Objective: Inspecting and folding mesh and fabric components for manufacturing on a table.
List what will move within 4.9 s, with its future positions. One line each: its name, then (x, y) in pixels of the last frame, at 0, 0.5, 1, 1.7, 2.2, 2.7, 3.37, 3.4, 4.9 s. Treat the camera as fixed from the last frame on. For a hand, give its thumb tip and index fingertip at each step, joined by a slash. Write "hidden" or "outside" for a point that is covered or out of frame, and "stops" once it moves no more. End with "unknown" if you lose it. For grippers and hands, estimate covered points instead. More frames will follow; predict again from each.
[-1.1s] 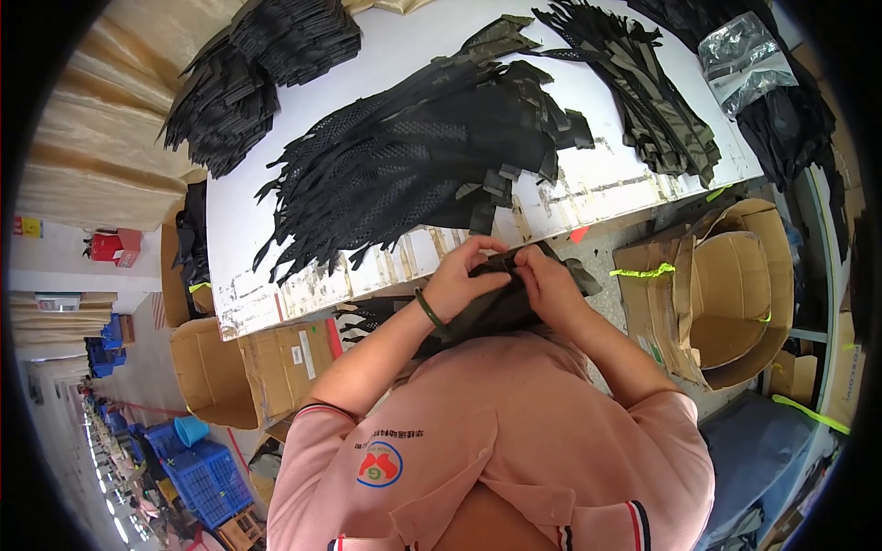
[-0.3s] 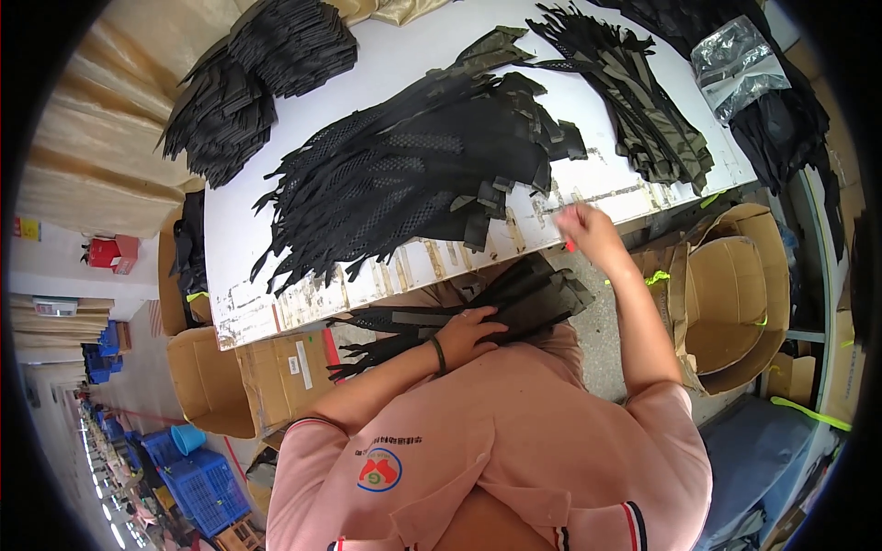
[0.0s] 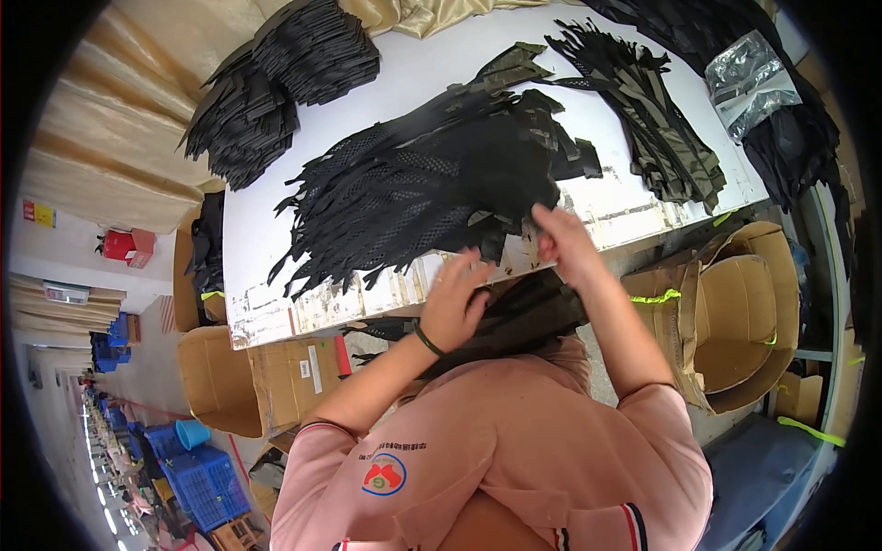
black mesh strip with camouflage fabric end: (448, 176) (436, 248) (432, 257) (432, 273) (445, 257) (433, 277) (435, 268) (435, 268) (467, 332)
left hand: (486, 301)/(496, 275) (512, 270)/(506, 266) (508, 290)/(488, 281) (502, 304)/(492, 300) (492, 289)/(498, 283) (509, 303)/(511, 284) (503, 281)/(507, 286) (503, 282)/(507, 288) (433, 210)/(412, 151)
right hand: (538, 210)/(541, 230) (521, 276)/(528, 254) (518, 272)/(512, 264) (519, 277)/(520, 287) (520, 308)/(509, 308) (524, 283)/(529, 274) (536, 278)/(542, 268) (528, 285)/(533, 274) (548, 199)/(548, 206)

